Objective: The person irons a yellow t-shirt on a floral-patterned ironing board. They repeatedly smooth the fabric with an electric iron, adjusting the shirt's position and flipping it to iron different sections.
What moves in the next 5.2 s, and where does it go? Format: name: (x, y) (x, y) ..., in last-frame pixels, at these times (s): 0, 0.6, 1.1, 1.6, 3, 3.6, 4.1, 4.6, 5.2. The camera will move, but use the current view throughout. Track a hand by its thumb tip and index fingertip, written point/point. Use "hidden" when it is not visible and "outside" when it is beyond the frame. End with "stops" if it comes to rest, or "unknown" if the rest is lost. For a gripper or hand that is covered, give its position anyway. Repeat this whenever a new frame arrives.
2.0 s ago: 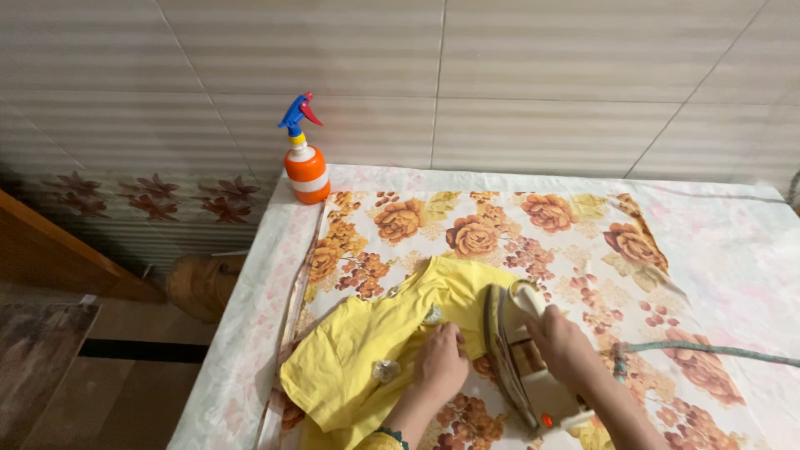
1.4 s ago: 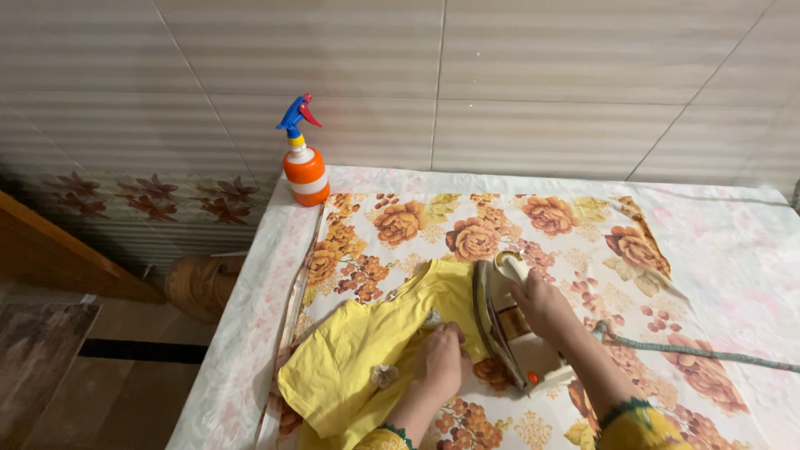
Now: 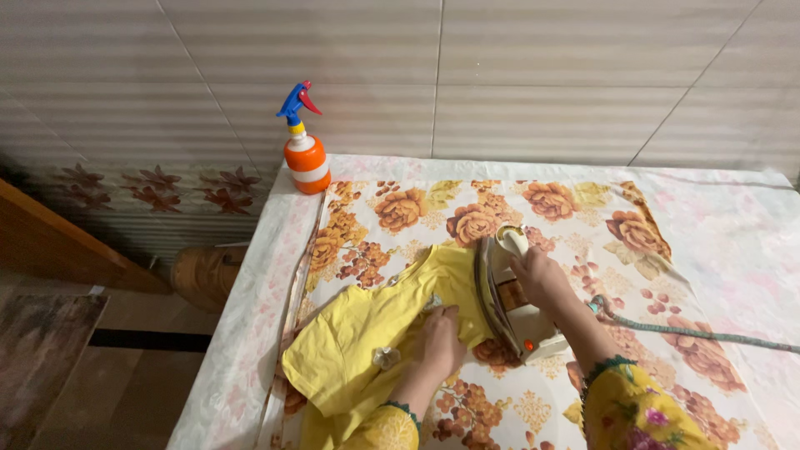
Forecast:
cream electric iron: (518, 296) (530, 342) (556, 303) (587, 280) (594, 281) (590, 280) (587, 286) (551, 312) (522, 304)
left hand: (452, 344)/(453, 309) (445, 341)/(449, 311) (475, 337)/(454, 313) (457, 343)/(452, 330) (464, 330)/(460, 314) (450, 339)/(451, 332) (450, 341)/(451, 329) (448, 342)/(445, 337) (442, 338)/(443, 335)
right hand: (513, 260)/(528, 268) (525, 305)/(542, 316) (555, 267)/(569, 277) (578, 252)/(601, 230) (506, 324)/(503, 317) (585, 263)/(612, 245) (581, 261)/(602, 253) (554, 296)/(556, 275) (517, 280)/(527, 262)

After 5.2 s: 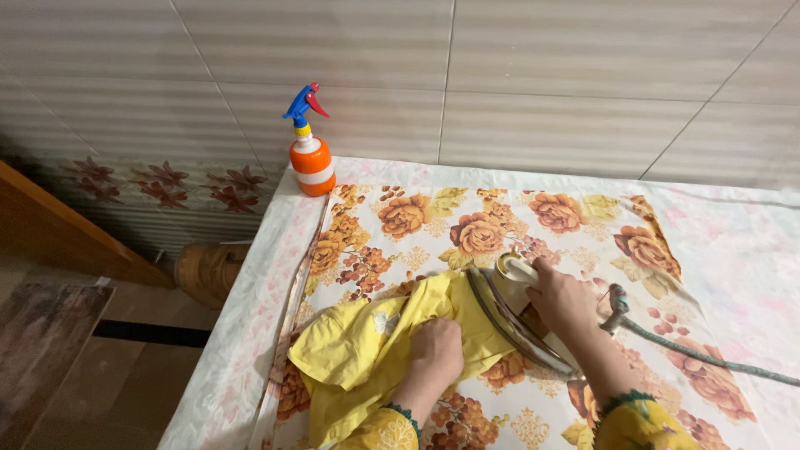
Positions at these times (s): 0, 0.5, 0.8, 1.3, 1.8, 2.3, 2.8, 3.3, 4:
cream electric iron: (531, 315) (521, 334) (519, 353) (511, 323) (519, 349) (546, 298) (574, 271) (588, 272) (588, 272)
yellow t-shirt: (392, 349) (394, 345) (391, 346) (394, 346) (391, 347) (397, 345) (400, 344) (404, 342) (412, 344)
left hand: (448, 345)/(448, 343) (448, 348)/(449, 338) (445, 344)/(445, 335) (445, 343)/(448, 335) (444, 335)/(451, 329) (458, 337)/(457, 330) (458, 337)/(457, 332) (416, 336)/(412, 303) (401, 348)/(405, 343)
right hand: (527, 289)/(538, 272) (524, 306)/(533, 298) (523, 325)/(536, 317) (510, 295)/(526, 280) (521, 318)/(537, 308) (548, 269)/(558, 258) (571, 245)/(580, 230) (520, 284)/(513, 247) (427, 354)/(438, 352)

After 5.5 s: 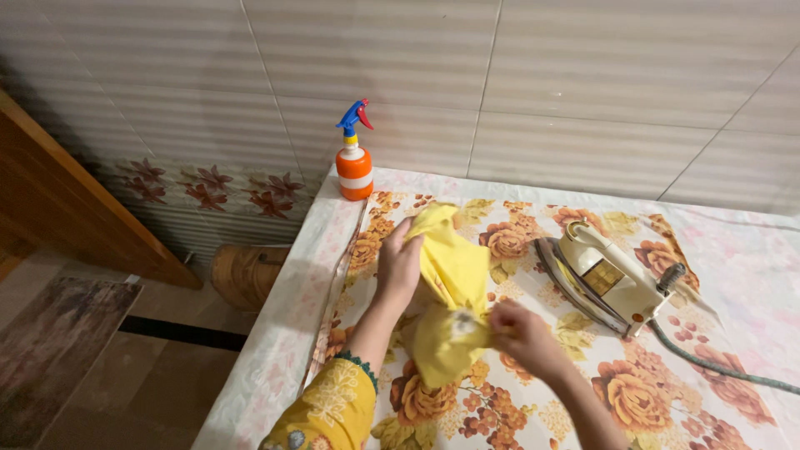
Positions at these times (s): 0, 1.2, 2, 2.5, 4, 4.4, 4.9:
cream electric iron: (604, 279) (604, 279) (604, 279) (604, 279) (604, 279) (595, 279) (594, 301)
yellow t-shirt: (446, 294) (446, 311) (447, 306) (438, 325) (443, 319) stops
left hand: (423, 232)/(431, 218) (489, 292)/(478, 275) (407, 245)/(413, 241) (462, 299)/(467, 282) (500, 376)/(502, 338) (521, 339)/(515, 320) (504, 341)/(490, 327)
right hand: (488, 340)/(498, 331) (505, 317)/(498, 307) (493, 305)/(486, 310) (526, 349)/(536, 340) (563, 315)/(575, 295) (591, 268)/(605, 250) (594, 276)/(601, 259)

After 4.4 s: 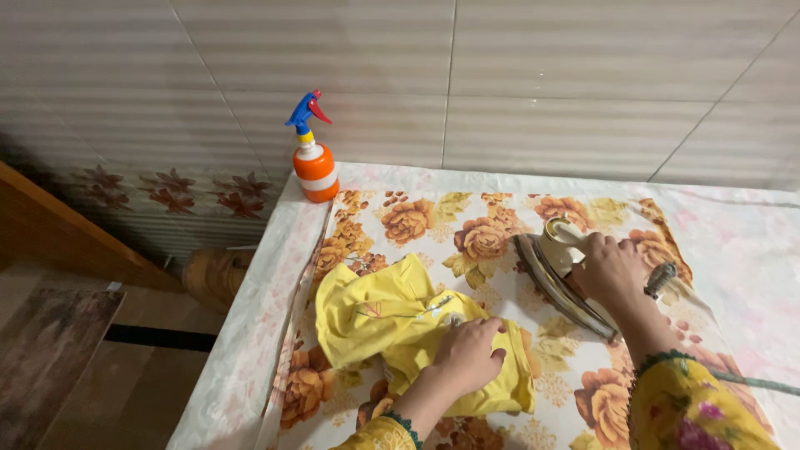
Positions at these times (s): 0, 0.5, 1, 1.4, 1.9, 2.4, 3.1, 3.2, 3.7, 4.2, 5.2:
cream electric iron: (584, 276) (583, 301) (560, 335) (552, 345) (543, 363) (577, 392) (508, 380) (506, 380) (552, 373) (563, 340) (596, 319)
left hand: (502, 353)/(497, 330) (485, 353)/(471, 336) (459, 334)/(455, 332) (457, 324)/(448, 333) (453, 328)/(444, 342) (456, 407)/(452, 395) outside/(413, 422) outside/(415, 422) (455, 403)/(432, 392) (441, 432)/(427, 390) (444, 396)/(444, 393)
right hand: (579, 264)/(594, 243) (582, 274)/(590, 254) (574, 316)/(574, 304) (561, 327)/(549, 312) (539, 343)/(527, 332) (586, 380)/(566, 358) (510, 359)/(503, 336) (511, 360)/(502, 340) (560, 342)/(552, 322) (571, 318)/(565, 300) (500, 417)/(491, 361)

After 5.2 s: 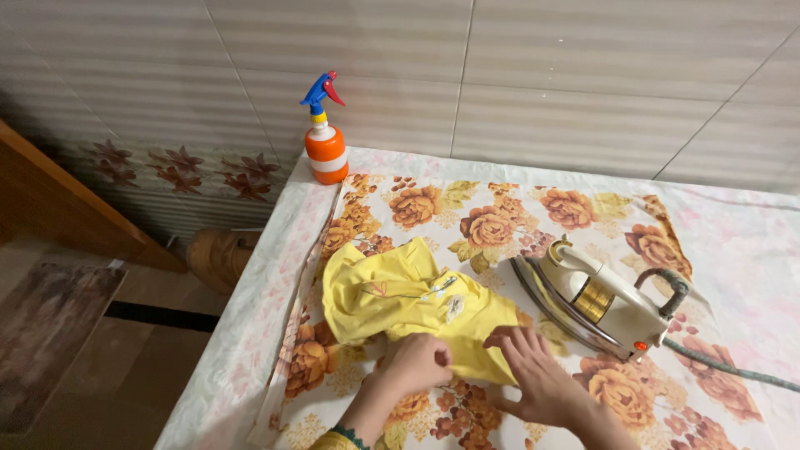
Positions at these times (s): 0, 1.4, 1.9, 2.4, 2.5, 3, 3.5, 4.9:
yellow t-shirt: (418, 310) (428, 318) (433, 319) (408, 313) (392, 306) (411, 303) (411, 316) (411, 318)
left hand: (444, 374)/(443, 371) (475, 314)/(460, 283) (457, 292)/(459, 285) (397, 252)/(401, 246) (383, 232)/(386, 224) (431, 242)/(424, 231) (462, 303)/(469, 272) (468, 340)/(477, 326)
right hand: (497, 394)/(491, 341) (560, 361)/(545, 361) (497, 377)/(534, 334) (435, 375)/(473, 307) (421, 369)/(452, 301) (467, 357)/(498, 303) (511, 373)/(543, 335) (585, 279)/(594, 273)

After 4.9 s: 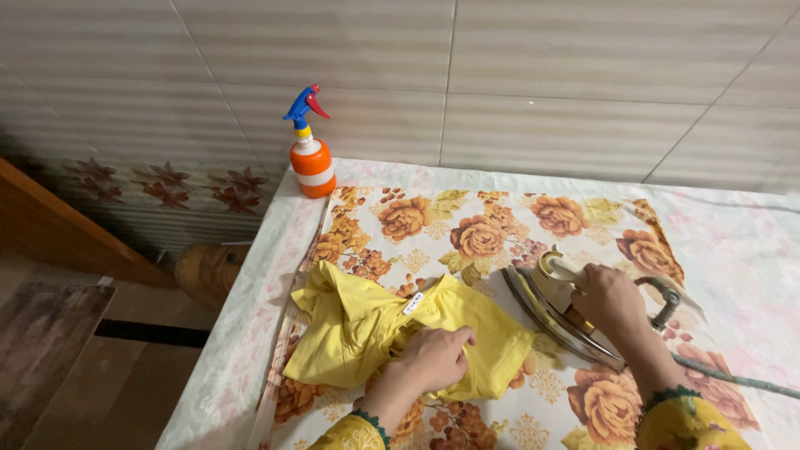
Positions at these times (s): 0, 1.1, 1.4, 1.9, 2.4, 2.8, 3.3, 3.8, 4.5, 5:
cream electric iron: (578, 309) (557, 336) (529, 323) (510, 372) (517, 357) (513, 356) (526, 347) (560, 296) (587, 276) (587, 276)
left hand: (461, 356)/(470, 340) (453, 356)/(452, 347) (451, 362)/(448, 350) (448, 353)/(442, 338) (438, 340)/(427, 327) (436, 342)/(423, 323) (436, 339)/(425, 322) (444, 336)/(434, 320) (390, 330)/(369, 308) (358, 306)/(356, 301)
right hand: (576, 289)/(585, 283) (563, 322)/(555, 305) (538, 294)/(537, 293) (524, 343)/(522, 347) (532, 323)/(532, 328) (527, 326)/(523, 331) (538, 314)/(537, 322) (565, 262)/(566, 266) (528, 284)/(517, 257) (457, 307)/(468, 294)

